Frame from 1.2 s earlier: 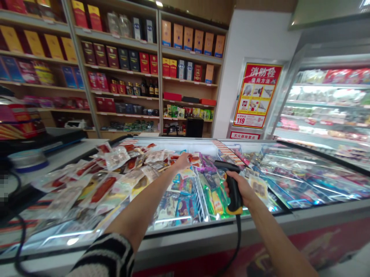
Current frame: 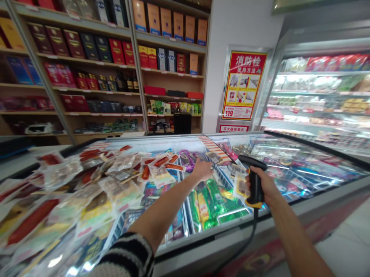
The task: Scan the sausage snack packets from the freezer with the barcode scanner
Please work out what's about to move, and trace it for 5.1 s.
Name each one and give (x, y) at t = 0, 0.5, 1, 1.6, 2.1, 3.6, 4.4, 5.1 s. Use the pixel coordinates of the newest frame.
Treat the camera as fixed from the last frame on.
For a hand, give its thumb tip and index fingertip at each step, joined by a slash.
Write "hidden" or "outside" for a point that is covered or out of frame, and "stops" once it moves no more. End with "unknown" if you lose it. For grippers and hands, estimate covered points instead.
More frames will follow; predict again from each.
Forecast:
black and yellow barcode scanner: (255, 181) (258, 180) (239, 188) (215, 207) (212, 200) hidden (191, 220) (239, 188)
clear packet of brown snacks: (214, 158) (216, 157) (191, 169) (181, 166) (139, 164) (123, 164) stops
clear packet with yellow label: (242, 186) (242, 186) (242, 186) (242, 186) (242, 186) (182, 172) (162, 162) (144, 163)
clear packet of dark snacks: (236, 168) (236, 168) (236, 168) (236, 168) (236, 168) (236, 168) hidden (203, 171)
left hand: (214, 171)/(213, 166) (215, 163)/(217, 157) (191, 172)/(192, 165) (176, 176)/(178, 165) (154, 166)/(151, 153) (179, 175)/(183, 168) (154, 169)/(157, 159) (206, 177)/(198, 172)
right hand: (251, 168)/(250, 172) (254, 169)/(252, 172) (234, 172)/(232, 177) (209, 186)/(207, 192) (206, 181)/(206, 189) unknown

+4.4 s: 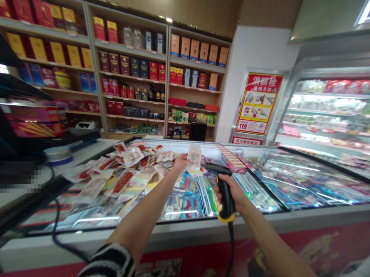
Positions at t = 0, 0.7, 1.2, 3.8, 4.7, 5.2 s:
black and yellow barcode scanner: (224, 191) (254, 183) (242, 181) (165, 164) (172, 169) (183, 171)
clear packet with yellow label: (194, 158) (180, 158) (180, 158) hidden hidden hidden
clear packet of dark snacks: hidden (223, 171) (213, 163) hidden (166, 158) (166, 158)
small red sausage packet: hidden (199, 166) hidden (196, 170) (210, 163) (215, 161)
left hand: (190, 162)/(191, 155) (226, 175)/(219, 171) (211, 168)/(210, 166) (166, 161)/(169, 165) (174, 167)/(176, 171) (187, 173)/(187, 178)
right hand: (220, 175)/(218, 182) (251, 172)/(250, 177) (239, 168)/(237, 174) (196, 167)/(199, 170) (208, 169)/(213, 157) (216, 168)/(216, 156)

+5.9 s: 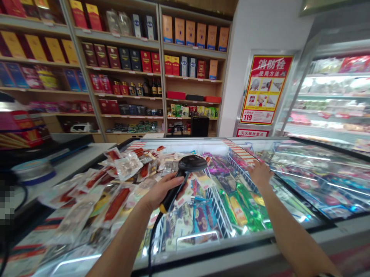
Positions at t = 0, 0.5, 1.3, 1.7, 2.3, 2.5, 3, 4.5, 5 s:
black and yellow barcode scanner: (182, 178) (182, 179) (189, 183) (187, 183) (203, 183) (203, 183) (202, 183) (185, 172) (188, 175)
small pale snack packet: (204, 180) (211, 172) (222, 160) (222, 159) (231, 156) (231, 156) (232, 156) (251, 169) (251, 169)
left hand: (183, 178)/(184, 184) (184, 179)/(186, 185) (191, 182)/(194, 186) (189, 178)/(194, 183) (199, 169)/(212, 176) (200, 169)/(214, 175) (199, 168)/(213, 176) (184, 161)/(196, 165) (187, 163)/(199, 169)
right hand: (248, 166)/(253, 161) (213, 181)/(214, 171) (228, 170)/(228, 155) (227, 170)/(229, 155) (230, 167)/(235, 159) (231, 167)/(236, 160) (231, 166)/(237, 160) (200, 164)/(206, 164) unknown

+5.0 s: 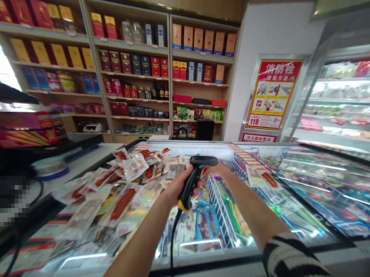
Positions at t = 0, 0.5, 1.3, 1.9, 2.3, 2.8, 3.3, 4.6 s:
black and yellow barcode scanner: (193, 178) (194, 184) (197, 187) (196, 185) (191, 181) (188, 178) (187, 178) (198, 188)
small red sausage packet: (208, 170) (212, 174) (230, 171) (235, 165) (242, 172) (248, 174) (248, 174) hidden
pale translucent snack packet: hidden hidden hidden hidden (207, 173) (207, 173) (212, 169) (240, 161)
left hand: (192, 166)/(204, 173) (193, 172)/(205, 180) (196, 174)/(208, 182) (196, 172)/(206, 181) (192, 169)/(201, 176) (189, 168)/(196, 175) (189, 167)/(196, 174) (200, 176)/(207, 185)

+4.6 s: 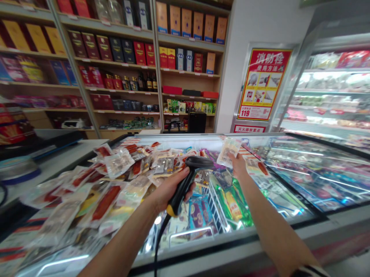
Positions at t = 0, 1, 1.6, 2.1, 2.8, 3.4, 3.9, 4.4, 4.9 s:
black and yellow barcode scanner: (187, 181) (183, 177) (180, 175) (180, 176) (183, 177) (176, 172) (172, 171) (174, 172) (178, 175)
pale translucent snack packet: (229, 152) (228, 156) (241, 164) (241, 164) (241, 164) hidden hidden hidden hidden
clear packet of brown snacks: (202, 177) (202, 177) (202, 177) (215, 159) (217, 160) (237, 158) (241, 164) stops
small red sausage packet: (202, 156) (202, 156) (202, 156) (202, 156) (202, 156) (202, 156) (200, 157) (210, 167) (217, 160)
left hand: (188, 169)/(196, 177) (185, 167)/(192, 177) (182, 165)/(187, 175) (183, 165)/(188, 176) (184, 166)/(193, 177) (177, 162)/(185, 170) (175, 161)/(181, 169) (177, 162)/(183, 170) (180, 165)/(188, 171)
right hand: (228, 153)/(229, 151) (228, 157)/(229, 157) (213, 165)/(220, 165) (214, 164)/(217, 160) (220, 162)/(221, 155) (235, 155)/(240, 148) (207, 160)/(202, 159) (213, 168)/(214, 166) (218, 163)/(220, 162)

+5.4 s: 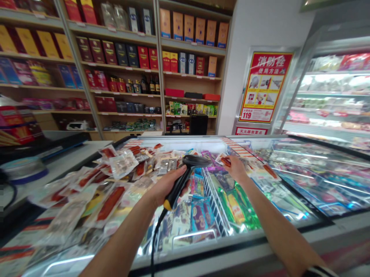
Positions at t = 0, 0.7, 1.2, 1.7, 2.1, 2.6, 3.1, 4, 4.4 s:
black and yellow barcode scanner: (183, 178) (183, 179) (182, 176) (171, 171) (172, 171) (174, 173) (175, 174) (181, 177) (181, 177)
small red sausage packet: (224, 161) (225, 161) (224, 161) (236, 162) (236, 169) (236, 169) (236, 169) hidden hidden
small red sausage packet: hidden hidden hidden (194, 161) (193, 161) (200, 167) (214, 164) (221, 161) (220, 161)
left hand: (185, 167)/(190, 178) (187, 170)/(190, 183) (187, 169)/(188, 182) (174, 162)/(177, 173) (175, 162)/(177, 174) (179, 163)/(182, 175) (181, 164)/(183, 177) (186, 168)/(187, 180) (186, 167)/(187, 180)
right hand: (225, 165)/(225, 159) (226, 166)/(226, 158) (225, 167)/(226, 159) (235, 161)/(238, 161) (196, 160)/(194, 160) (205, 168)/(208, 166) (218, 167)/(222, 166) (222, 164)/(225, 162) (223, 164)/(225, 161)

